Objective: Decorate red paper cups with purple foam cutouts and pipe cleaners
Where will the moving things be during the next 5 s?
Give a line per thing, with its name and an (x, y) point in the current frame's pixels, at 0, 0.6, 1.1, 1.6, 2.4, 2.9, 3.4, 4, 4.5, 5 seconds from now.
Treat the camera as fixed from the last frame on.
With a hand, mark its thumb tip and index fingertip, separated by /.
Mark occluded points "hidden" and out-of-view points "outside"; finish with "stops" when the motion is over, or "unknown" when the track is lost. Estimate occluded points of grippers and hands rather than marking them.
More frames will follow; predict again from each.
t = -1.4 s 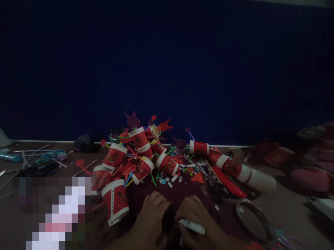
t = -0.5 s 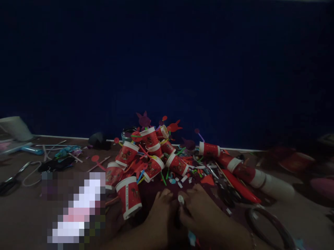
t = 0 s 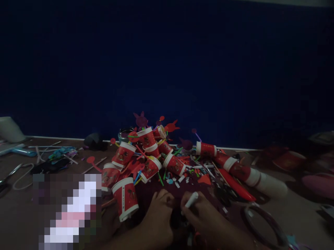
white marker pen: (190, 202) (186, 202) (206, 194) (207, 194) (210, 194) (207, 201) (200, 195) (195, 222) (206, 206) hidden
black round spool with silver center: (176, 217) (176, 216) (181, 218) (187, 210) (192, 217) (191, 217) (189, 216) (184, 217) (187, 216) (187, 204)
left hand: (188, 233)/(182, 212) (185, 232)/(181, 212) (183, 233)/(182, 208) (189, 218)/(185, 200) (193, 227)/(193, 214) (195, 227)/(191, 215) (193, 229)/(187, 206) (192, 226)/(192, 209) (190, 226)/(188, 213) (187, 213)/(186, 198)
right hand: (184, 205)/(184, 214) (183, 205)/(183, 213) (202, 189)/(204, 199) unknown

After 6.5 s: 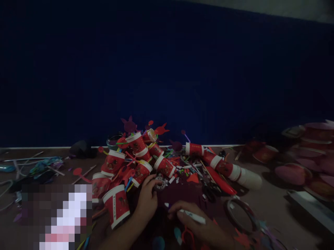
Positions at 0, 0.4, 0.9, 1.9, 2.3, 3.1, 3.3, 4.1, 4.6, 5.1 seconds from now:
right hand: (178, 212)/(170, 217) (175, 205)/(166, 215) (175, 216)/(178, 217) (174, 216)/(176, 218) (172, 210)/(175, 214) (174, 210)/(177, 214) (175, 210)/(178, 214) (180, 218)/(181, 218) (174, 207)/(179, 211) (175, 219)/(180, 221)

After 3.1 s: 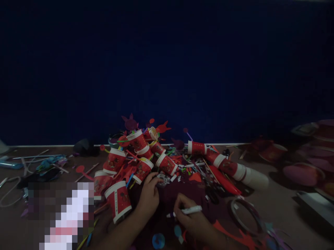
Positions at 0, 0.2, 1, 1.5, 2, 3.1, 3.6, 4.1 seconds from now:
white marker pen: (185, 212) (186, 212) (187, 214) (187, 211) (187, 218) (188, 219) (186, 216) (186, 215)
right hand: (176, 209)/(178, 213) (177, 209)/(179, 213) (182, 217)/(182, 217) (175, 206)/(181, 210) (176, 218)/(181, 220) (177, 220)/(181, 222) (175, 215)/(179, 218) (175, 212)/(179, 216)

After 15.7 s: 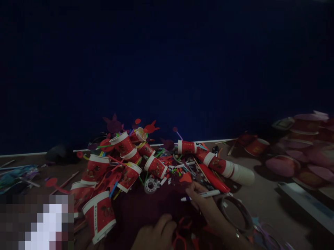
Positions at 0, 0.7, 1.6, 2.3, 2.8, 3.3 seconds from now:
white marker pen: (201, 196) (194, 192) (183, 184) (181, 189) (191, 216) (191, 216)
left hand: (162, 225)/(173, 216) (153, 191)/(156, 182) (159, 189)/(164, 186) (160, 184)/(163, 184) (171, 191)/(176, 179) (170, 173)/(170, 187)
right hand: (186, 188)/(194, 196) (182, 186)/(181, 185) (176, 173)/(178, 180) (177, 173)/(178, 174) (197, 156)/(197, 161) (192, 165)/(191, 170)

